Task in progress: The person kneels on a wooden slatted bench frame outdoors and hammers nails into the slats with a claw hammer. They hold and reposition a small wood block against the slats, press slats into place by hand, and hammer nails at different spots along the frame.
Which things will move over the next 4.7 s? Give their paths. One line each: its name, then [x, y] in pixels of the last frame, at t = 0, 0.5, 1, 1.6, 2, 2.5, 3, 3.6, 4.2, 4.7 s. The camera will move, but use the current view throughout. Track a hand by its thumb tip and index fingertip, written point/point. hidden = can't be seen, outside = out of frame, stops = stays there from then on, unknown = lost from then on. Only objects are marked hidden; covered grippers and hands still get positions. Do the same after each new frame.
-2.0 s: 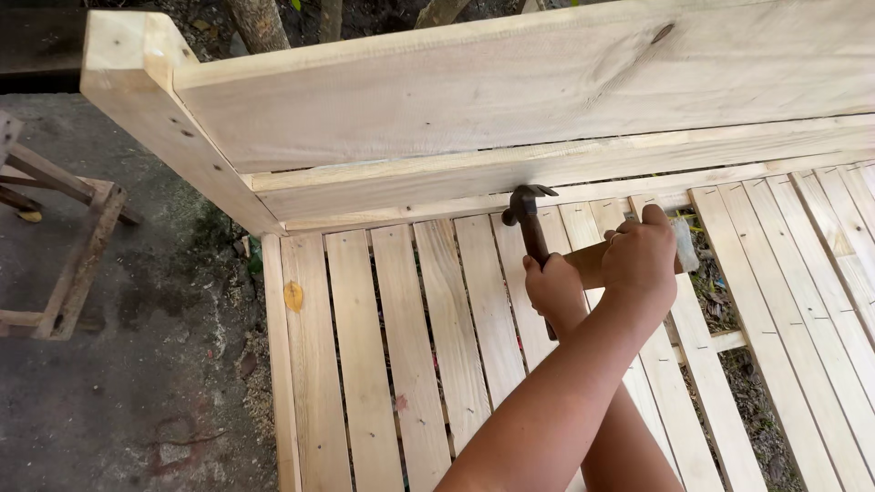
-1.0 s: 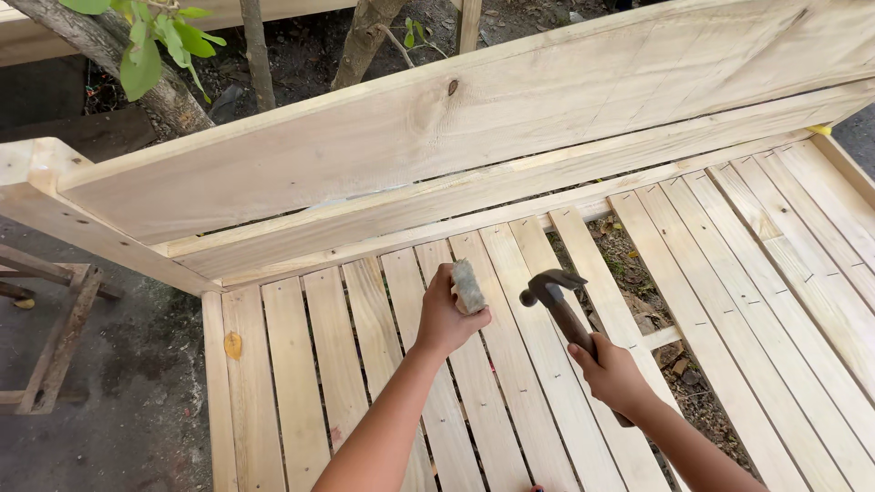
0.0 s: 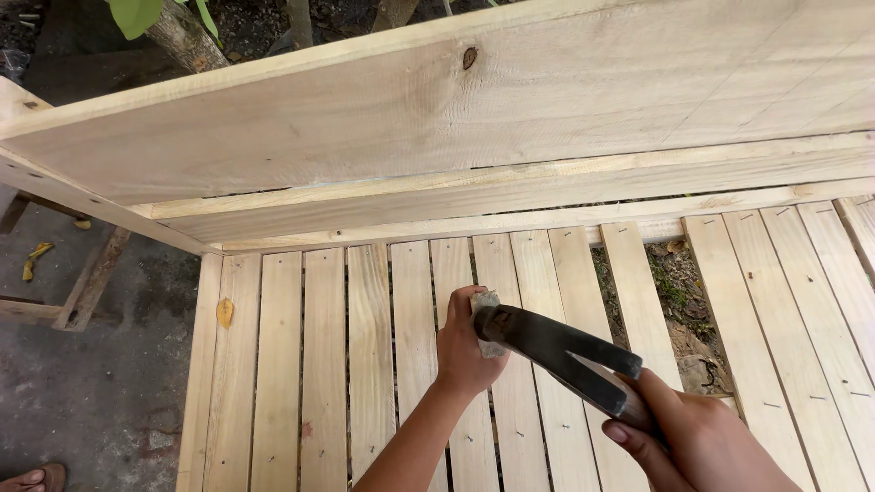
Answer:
claw hammer: [588, 372] [557, 285] [539, 272] [566, 268] [540, 262] [548, 278] [677, 334] [824, 400] [841, 389] [839, 471]
wedge-shaped wood block: [487, 321] [481, 328] [480, 310] [478, 309] [464, 317] [411, 259] [481, 289] [590, 281] [597, 344] [588, 412]
left hand: [511, 332]/[483, 291] [497, 337]/[478, 293] [495, 323]/[476, 286] [493, 329]/[475, 291] [489, 335]/[472, 291] [433, 293]/[420, 268] [510, 306]/[500, 268] [595, 294]/[570, 257] [615, 348]/[581, 308] [597, 408]/[581, 377]
right hand: [617, 428]/[629, 397] [560, 320]/[572, 327] [543, 306]/[557, 306] [558, 302]/[569, 298] [548, 290]/[560, 308] [548, 293]/[553, 315] [673, 357]/[656, 368] [747, 446]/[737, 454] [807, 451]/[775, 436] outside

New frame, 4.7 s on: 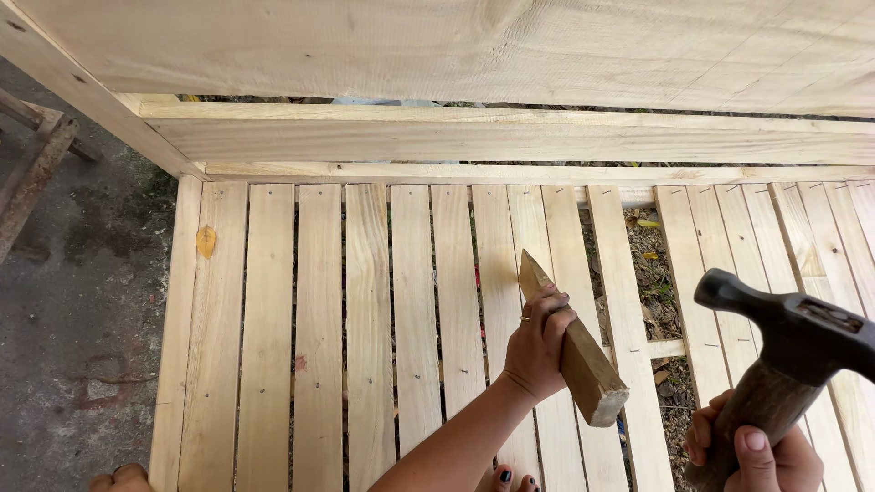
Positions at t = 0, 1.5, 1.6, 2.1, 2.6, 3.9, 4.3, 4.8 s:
claw hammer: [777, 376] [654, 386] [687, 383] [713, 410] [629, 359] [550, 233] [561, 226] [591, 284]
wedge-shaped wood block: [574, 344] [568, 277] [565, 275] [561, 270] [545, 263] [533, 277] [535, 275] [498, 268]
left hand: [579, 342]/[572, 313] [582, 280]/[553, 242] [578, 279]/[548, 240] [573, 270]/[545, 235] [564, 270]/[534, 233] [549, 272]/[529, 234] [548, 272]/[526, 234] [529, 275]/[513, 237]
right hand: [748, 426]/[717, 413] [646, 420]/[677, 394] [665, 419]/[681, 390] [673, 420]/[683, 389] [615, 398]/[626, 380] [548, 256]/[565, 265] [557, 252]/[574, 260] [588, 301]/[585, 321]

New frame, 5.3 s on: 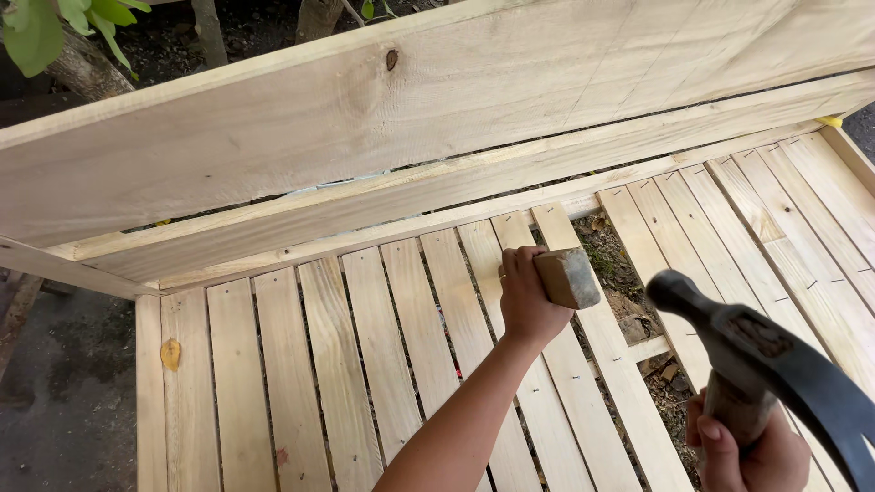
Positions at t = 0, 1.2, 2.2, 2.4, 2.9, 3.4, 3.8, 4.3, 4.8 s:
claw hammer: [745, 376] [664, 318] [633, 321] [609, 320] [580, 343] [605, 341] [695, 312] [709, 313] [709, 313]
wedge-shaped wood block: [562, 277] [530, 270] [502, 286] [485, 287] [480, 283] [496, 288] [480, 287] [475, 294] [535, 292]
pale wooden slat: [567, 362] [567, 362] [563, 332] [557, 337] [559, 353] stops
left hand: [570, 292]/[542, 255] [549, 280]/[523, 248] [524, 280]/[508, 252] [510, 290]/[492, 261] [507, 289]/[490, 259] [519, 287]/[503, 259] [508, 286]/[490, 255] [505, 289]/[488, 262] [551, 288]/[522, 253]
right hand: [695, 404]/[698, 384] [633, 351]/[652, 327] [626, 339]/[617, 360] [602, 355]/[611, 362] [588, 383]/[605, 387] [604, 375]/[620, 384] [686, 335]/[717, 340] [519, 318]/[536, 279] [522, 329]/[537, 282]

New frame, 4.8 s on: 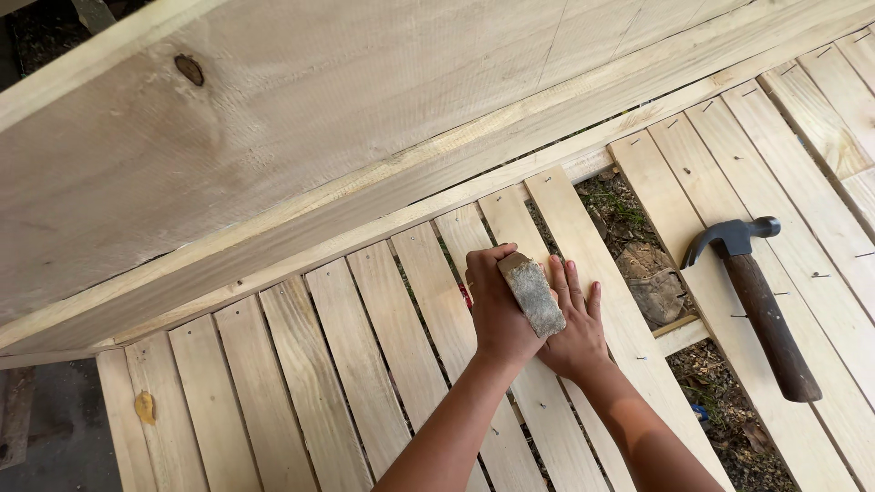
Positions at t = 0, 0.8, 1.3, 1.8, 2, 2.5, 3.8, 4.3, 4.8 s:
claw hammer: [755, 298] [700, 260] [547, 233] [531, 233] [551, 211] [568, 205] [699, 259] [771, 285] [769, 319]
wedge-shaped wood block: [529, 294] [518, 273] [505, 278] [493, 273] [494, 279] [498, 273] [462, 258] [461, 278] [443, 257]
pale wooden slat: [630, 335] [630, 335] [630, 335] [630, 335] [630, 335] [630, 335] [630, 335] [630, 335] [668, 392]
left hand: [549, 286]/[510, 249] [539, 276]/[508, 241] [527, 278]/[498, 242] [522, 277]/[494, 243] [521, 282]/[494, 246] [518, 281]/[494, 248] [502, 275]/[466, 232] [493, 276]/[478, 259] [476, 255]/[456, 244]
right hand: [527, 320]/[540, 265] [691, 299]/[683, 311] [551, 264]/[561, 276] [541, 256]/[552, 267] [562, 258]/[569, 274] [571, 242]/[571, 266] [651, 279]/[650, 296] [744, 320]/[778, 322] [551, 296]/[617, 241]

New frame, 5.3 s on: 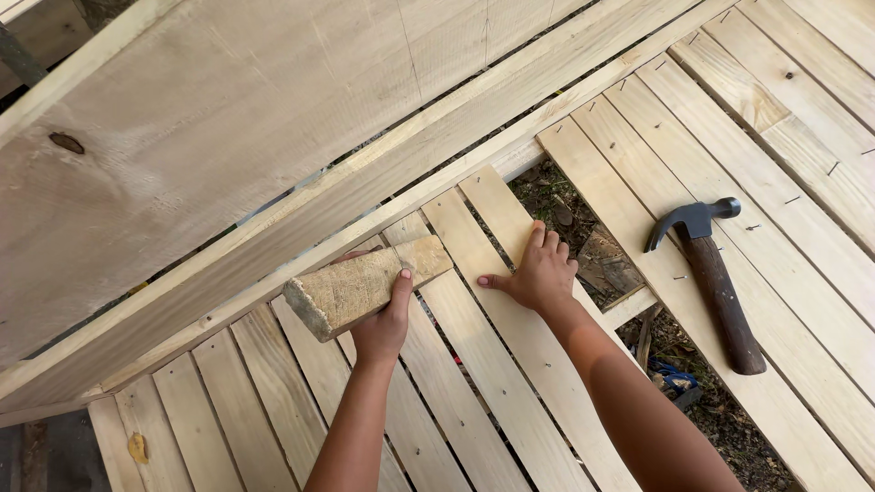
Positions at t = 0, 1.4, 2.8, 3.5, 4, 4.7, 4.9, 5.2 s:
claw hammer: [711, 276] [711, 276] [670, 254] [549, 206] [525, 212] [546, 196] [557, 196] [527, 204]
wedge-shaped wood block: [366, 287] [345, 328] stops
left hand: [404, 269]/[377, 254] [527, 228]/[535, 210] [545, 247]/[544, 239] [545, 242]/[548, 229] [538, 246]/[543, 240] [529, 251]/[528, 221] [501, 278]/[497, 247] [486, 270]/[470, 237]
right hand: [476, 285]/[543, 220] [479, 290]/[541, 228] [664, 296]/[676, 310] [551, 247]/[565, 251] [538, 247]/[554, 251] [558, 243]/[563, 260] [556, 252]/[564, 257] [545, 245]/[559, 253]

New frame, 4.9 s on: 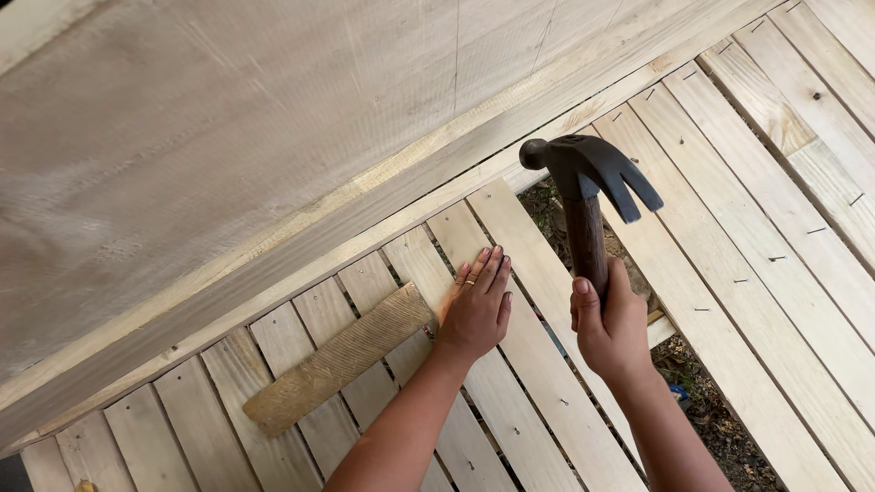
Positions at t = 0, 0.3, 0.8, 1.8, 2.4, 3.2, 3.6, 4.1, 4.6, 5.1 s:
claw hammer: [584, 221] [544, 223] [550, 210] outside outside [633, 339] [769, 283] outside outside [767, 202]
wedge-shaped wood block: [339, 358] [339, 358] [339, 358] [339, 358] [339, 358] [336, 357] [537, 256] [740, 323] [818, 382] [818, 382]
left hand: [505, 295]/[502, 261] [489, 286]/[473, 249] [476, 272]/[462, 233] [600, 334]/[613, 317] [577, 326]/[598, 311] [387, 332]/[355, 280] [524, 277]/[561, 212] [676, 356]/[734, 369] [742, 215]/[744, 225] [588, 272]/[619, 250]
right hand: [574, 277]/[579, 281] [558, 265]/[569, 273] [559, 265]/[570, 275] outside outside [587, 357]/[589, 360] [669, 309]/[680, 308] [797, 393]/[807, 389] [865, 322]/outside [736, 262]/[778, 244]

